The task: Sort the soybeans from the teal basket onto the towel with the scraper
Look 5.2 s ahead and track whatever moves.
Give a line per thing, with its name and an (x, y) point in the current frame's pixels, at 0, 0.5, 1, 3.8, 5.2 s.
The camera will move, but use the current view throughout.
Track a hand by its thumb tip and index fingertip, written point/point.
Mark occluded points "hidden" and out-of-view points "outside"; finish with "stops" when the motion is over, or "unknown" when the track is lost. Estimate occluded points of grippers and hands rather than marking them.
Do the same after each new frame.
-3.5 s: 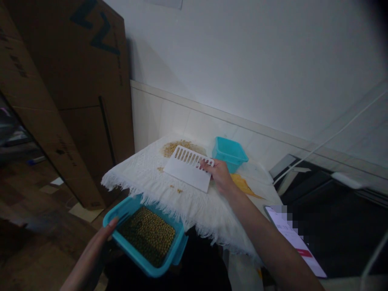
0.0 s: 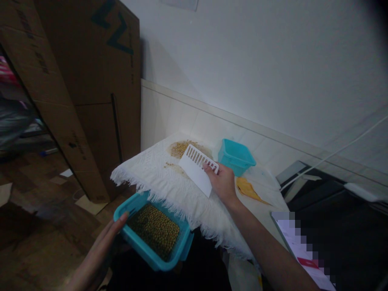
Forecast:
white slotted scraper: (198, 168) (193, 172) (191, 164) (171, 173) (171, 175)
teal basket with side clips: hidden hidden (151, 231) (130, 215) (132, 214)
right hand: (203, 163)/(203, 170) (200, 167)/(198, 172) (196, 160)/(197, 168) (175, 172)/(173, 173) (182, 175)/(178, 174)

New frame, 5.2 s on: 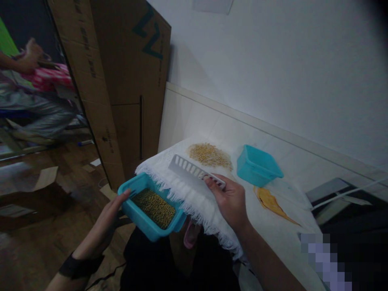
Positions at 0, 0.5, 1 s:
white slotted scraper: (194, 175) (213, 181) (208, 183)
teal basket with side clips: (152, 208) (157, 214) (162, 220)
right hand: (205, 178)/(201, 176) (220, 183)/(217, 182) (215, 186)/(212, 184)

